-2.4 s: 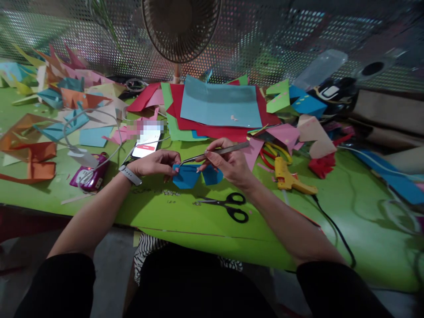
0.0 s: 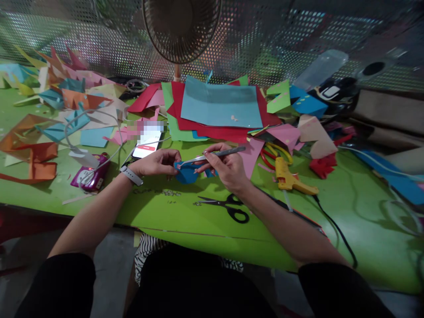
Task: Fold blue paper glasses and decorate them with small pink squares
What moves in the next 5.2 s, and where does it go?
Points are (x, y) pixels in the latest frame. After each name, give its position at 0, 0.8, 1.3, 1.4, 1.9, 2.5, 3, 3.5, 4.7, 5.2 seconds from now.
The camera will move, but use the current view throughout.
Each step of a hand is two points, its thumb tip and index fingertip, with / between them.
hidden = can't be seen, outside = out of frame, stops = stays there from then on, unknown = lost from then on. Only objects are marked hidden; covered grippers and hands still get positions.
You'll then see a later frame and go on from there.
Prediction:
blue paper glasses: (194, 172) (194, 171) (194, 171) (194, 171) (194, 172) (194, 173) (194, 173) (194, 171) (193, 151) (194, 151)
metal tweezers: (213, 155) (214, 156) (214, 156) (214, 156) (214, 156) (213, 158) (212, 157) (214, 155) (225, 165) (225, 165)
small pink paper square: (178, 166) (178, 166) (178, 165) (178, 165) (178, 166) (178, 166) (178, 166) (177, 165) (172, 149) (172, 151)
left hand: (179, 176)/(176, 167) (178, 171)/(177, 166) (178, 174)/(177, 166) (178, 174)/(177, 166) (178, 171)/(177, 166) (178, 172)/(177, 167) (179, 172)/(177, 167) (178, 170)/(176, 165) (174, 163)/(170, 149) (175, 165)/(171, 151)
right hand: (203, 154)/(205, 155) (203, 153)/(206, 155) (204, 153)/(207, 155) (204, 153)/(206, 155) (204, 153)/(205, 155) (204, 153)/(205, 155) (204, 152)/(207, 154) (209, 150)/(211, 152) (293, 177)/(291, 158) (291, 183)/(290, 170)

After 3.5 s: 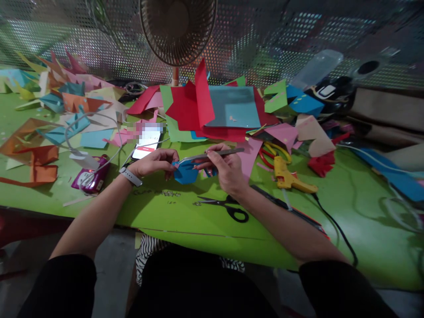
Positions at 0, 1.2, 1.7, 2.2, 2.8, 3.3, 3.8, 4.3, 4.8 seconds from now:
blue paper glasses: (193, 171) (191, 152) (192, 151) (192, 154) (196, 154) stops
metal tweezers: (212, 155) (223, 164) stops
yellow hot glue gun: (286, 177) (286, 177) (287, 173) (257, 164) (209, 172) (208, 174) stops
small pink paper square: (176, 166) (171, 150) (171, 152) (172, 154) (173, 155) (174, 156) stops
left hand: (177, 171)/(175, 165) (173, 164)/(169, 150) (174, 166)/(170, 151) (174, 168)/(170, 154) (175, 170)/(172, 155) stops
right hand: (208, 150)/(209, 153) (292, 175)/(290, 157) (290, 182)/(289, 169) (234, 176)/(238, 171) (196, 182)/(209, 182) (197, 183)/(210, 183) (197, 184)/(208, 184) (197, 186)/(210, 185) (197, 187)/(211, 186)

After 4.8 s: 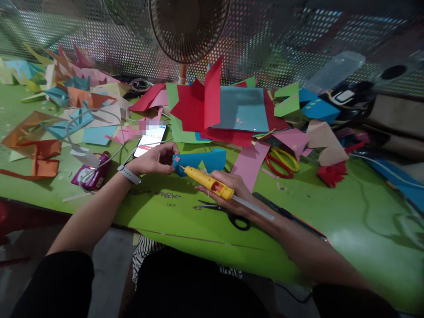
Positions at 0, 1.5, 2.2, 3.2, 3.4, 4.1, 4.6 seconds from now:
blue paper glasses: (201, 159) (200, 146) (196, 138) (197, 141) (195, 141) stops
metal tweezers: (227, 168) (227, 168) (222, 162) (247, 162) (250, 158) (233, 151) (226, 158)
yellow hot glue gun: (211, 182) (289, 169) (289, 174) stops
small pink paper square: (177, 159) (174, 148) (169, 142) (172, 144) stops
left hand: (176, 174)/(177, 159) (176, 163)/(173, 146) (173, 157)/(169, 141) (174, 160)/(171, 144) stops
right hand: (199, 191)/(213, 191) (293, 179)/(288, 167) (229, 170)/(233, 172) (227, 163)/(230, 166) (229, 158)/(228, 160) (219, 149)/(218, 151) (211, 157)/(210, 156)

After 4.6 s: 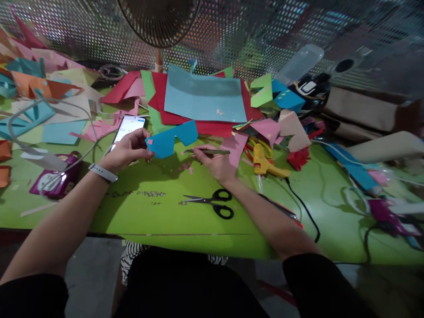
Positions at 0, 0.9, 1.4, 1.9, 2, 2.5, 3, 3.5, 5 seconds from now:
blue paper glasses: (172, 137) (173, 137) (177, 142) (184, 149) (183, 149) (185, 149) (183, 148) (187, 148) (188, 148)
metal tweezers: (207, 152) (207, 155) (216, 173) (205, 182) (203, 182) (208, 165) (205, 160) (205, 159) (210, 158)
small pink paper square: (150, 142) (151, 143) (157, 148) (162, 153) (163, 154) (161, 155) (160, 153) (161, 156) (163, 157)
small pink paper square: (184, 154) (185, 154) (176, 162) (168, 168) (167, 168) (168, 165) (167, 167) (167, 168) (169, 164)
left hand: (154, 157)/(149, 141) (155, 158)/(150, 142) (160, 163)/(155, 149) (166, 172)/(161, 155) (166, 173)/(161, 156) (164, 171)/(160, 155) (163, 170)/(160, 153) (165, 173)/(161, 156) (166, 174)/(163, 157)
right hand: (193, 151)/(192, 151) (193, 155)/(190, 155) (192, 171)/(185, 169) (182, 178)/(176, 179) (181, 179)/(175, 179) (188, 170)/(184, 165) (190, 160)/(188, 159) (191, 158)/(190, 157) (195, 156)/(193, 156)

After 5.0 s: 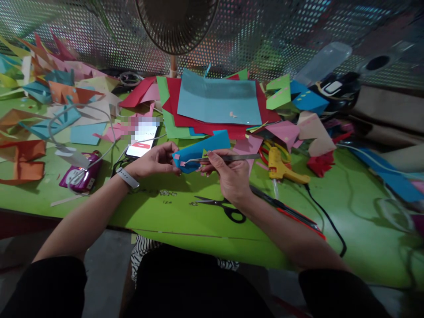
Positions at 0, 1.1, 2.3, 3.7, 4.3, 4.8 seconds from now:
blue paper glasses: (201, 148) (200, 153) (200, 155) (195, 156) stops
yellow hot glue gun: (280, 167) (280, 167) (280, 167) (280, 167) (276, 163) (290, 158)
small pink paper square: (177, 156) (175, 159) (174, 160) (172, 150) stops
small pink paper square: (182, 163) (181, 166) (180, 166) (174, 158) stops
left hand: (179, 173)/(176, 157) (181, 170)/(176, 159) (179, 170)/(175, 160) (176, 171)/(171, 151) stops
right hand: (208, 156)/(206, 156) (205, 157)/(203, 158) (205, 158)/(204, 159) (251, 158)/(235, 148) (282, 173)/(281, 165) (286, 176)/(284, 157)

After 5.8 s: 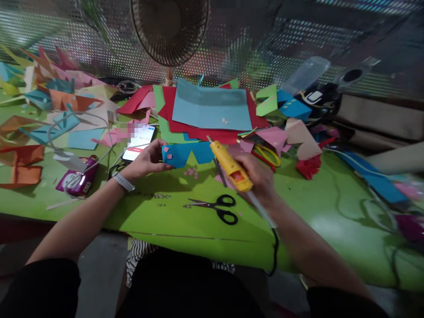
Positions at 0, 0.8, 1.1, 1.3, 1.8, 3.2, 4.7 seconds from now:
blue paper glasses: (188, 153) (187, 149) (186, 150) (187, 150) (188, 152) (193, 158) (195, 163)
metal tweezers: (220, 171) (217, 162) (224, 158) (233, 155) (226, 158) (221, 167) (218, 171)
yellow hot glue gun: (240, 168) (268, 168) stops
small pink paper square: (166, 149) (164, 147) (163, 147) (164, 148) (164, 149) (171, 155) (174, 159)
small pink paper square: (169, 156) (168, 154) (167, 154) (168, 155) (169, 156) (174, 162) (177, 167)
left hand: (172, 171)/(167, 151) (171, 167)/(164, 148) (170, 166)/(163, 147) (170, 167)/(164, 148) (172, 169)/(165, 149) (176, 177)/(172, 157) (178, 181)/(175, 160)

